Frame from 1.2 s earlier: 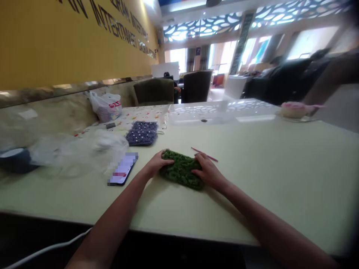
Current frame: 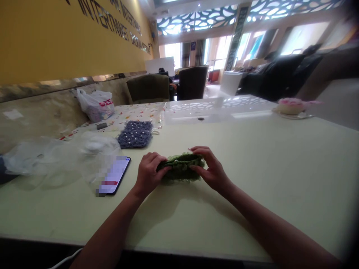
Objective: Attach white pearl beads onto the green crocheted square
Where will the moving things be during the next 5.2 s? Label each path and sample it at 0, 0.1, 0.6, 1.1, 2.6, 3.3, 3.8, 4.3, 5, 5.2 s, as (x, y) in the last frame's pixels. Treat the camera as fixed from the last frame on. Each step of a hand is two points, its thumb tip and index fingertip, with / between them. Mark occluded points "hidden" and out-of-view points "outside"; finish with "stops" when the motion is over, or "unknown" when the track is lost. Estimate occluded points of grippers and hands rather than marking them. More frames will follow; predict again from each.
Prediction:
green crocheted pouch: (181, 167) (180, 165) (181, 174) (181, 174) (178, 175) (182, 177) stops
left hand: (170, 165)/(167, 163) (168, 165)/(165, 162) (170, 169)/(167, 165) (172, 171)/(173, 170) (176, 173)/(172, 176) (178, 175)/(178, 179) (181, 178)/(179, 179) stops
right hand: (194, 165)/(193, 154) (193, 164)/(194, 148) (197, 157)/(192, 152) (190, 168)/(187, 167) (185, 174)/(183, 176) (187, 174)/(187, 173) (188, 176)/(188, 179) stops

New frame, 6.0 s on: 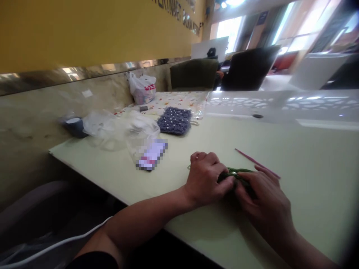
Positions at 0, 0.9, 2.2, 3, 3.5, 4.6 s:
green crocheted pouch: (234, 182) (233, 179) (227, 174) (230, 176) (231, 176) (234, 177)
left hand: (235, 178)/(226, 175) (226, 180)/(224, 177) (220, 168)/(225, 170) (222, 171)/(227, 174) (221, 171)/(227, 175) (228, 185)/(228, 177)
right hand: (237, 181)/(237, 180) (232, 184)/(230, 180) (243, 181)/(233, 184) (240, 182)/(236, 185) (239, 183)/(237, 186) (237, 185)/(233, 188)

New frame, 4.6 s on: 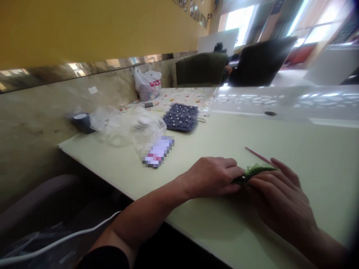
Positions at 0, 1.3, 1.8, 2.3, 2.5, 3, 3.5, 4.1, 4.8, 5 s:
green crocheted pouch: (247, 177) (245, 189) (246, 189) (245, 189) (245, 190) (243, 185) (243, 181) (246, 178) stops
left hand: (240, 185)/(239, 176) (248, 186)/(247, 180) (240, 187)/(245, 179) (236, 184)/(246, 179) (235, 184)/(245, 180) (240, 184)/(240, 177) (233, 178)/(239, 177) (238, 177)/(245, 178) (244, 178)/(239, 178) (244, 178)/(240, 179)
right hand: (250, 185)/(246, 188) (262, 184)/(257, 188) (258, 188)/(257, 189) (257, 187)/(256, 187) (256, 187)/(255, 187) (258, 187)/(256, 187) (254, 184)/(254, 186) (259, 183)/(253, 187) (254, 187)/(251, 189) (255, 187)/(252, 187)

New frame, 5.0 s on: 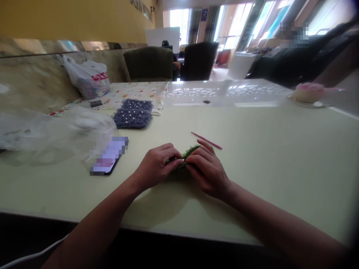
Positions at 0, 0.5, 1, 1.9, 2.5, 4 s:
green crocheted pouch: (183, 161) (184, 162) (184, 164) (184, 168) (184, 169) (186, 174)

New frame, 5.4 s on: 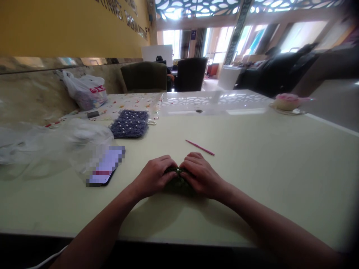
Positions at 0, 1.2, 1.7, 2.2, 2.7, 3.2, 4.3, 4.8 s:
green crocheted pouch: (178, 179) (175, 158) (179, 162) (176, 165) (178, 164) (178, 163) (175, 161) (172, 160)
left hand: (176, 174)/(177, 172) (167, 158)/(169, 147) (164, 153)/(158, 146) (160, 154)/(160, 151) (177, 169)/(173, 152) (171, 182)/(172, 152) (161, 167)/(162, 147) (154, 156)/(156, 156)
right hand: (181, 173)/(184, 176) (180, 169)/(181, 151) (195, 148)/(196, 142) (191, 151)/(189, 151) (186, 160)/(183, 148) (195, 167)/(185, 149) (204, 167)/(186, 150) (195, 154)/(188, 152)

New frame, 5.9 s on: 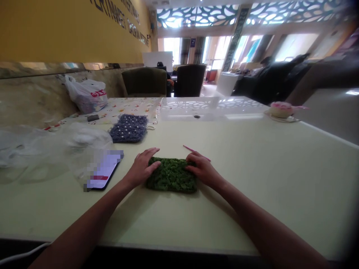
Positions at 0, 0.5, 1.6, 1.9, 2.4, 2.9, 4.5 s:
green crocheted pouch: (172, 175) (173, 168) (177, 173) (177, 175) (176, 172) (168, 170) (159, 172)
left hand: (162, 164)/(163, 152) (161, 163)/(163, 159) (176, 172)/(173, 168) (176, 173)/(174, 172) (170, 168)/(169, 163) (155, 163)/(156, 156) (154, 169)/(155, 150)
right hand: (186, 167)/(189, 167) (188, 163)/(187, 164) (182, 169)/(180, 166) (182, 172)/(178, 171) (189, 166)/(187, 165) (192, 163)/(193, 165) (180, 186)/(172, 179)

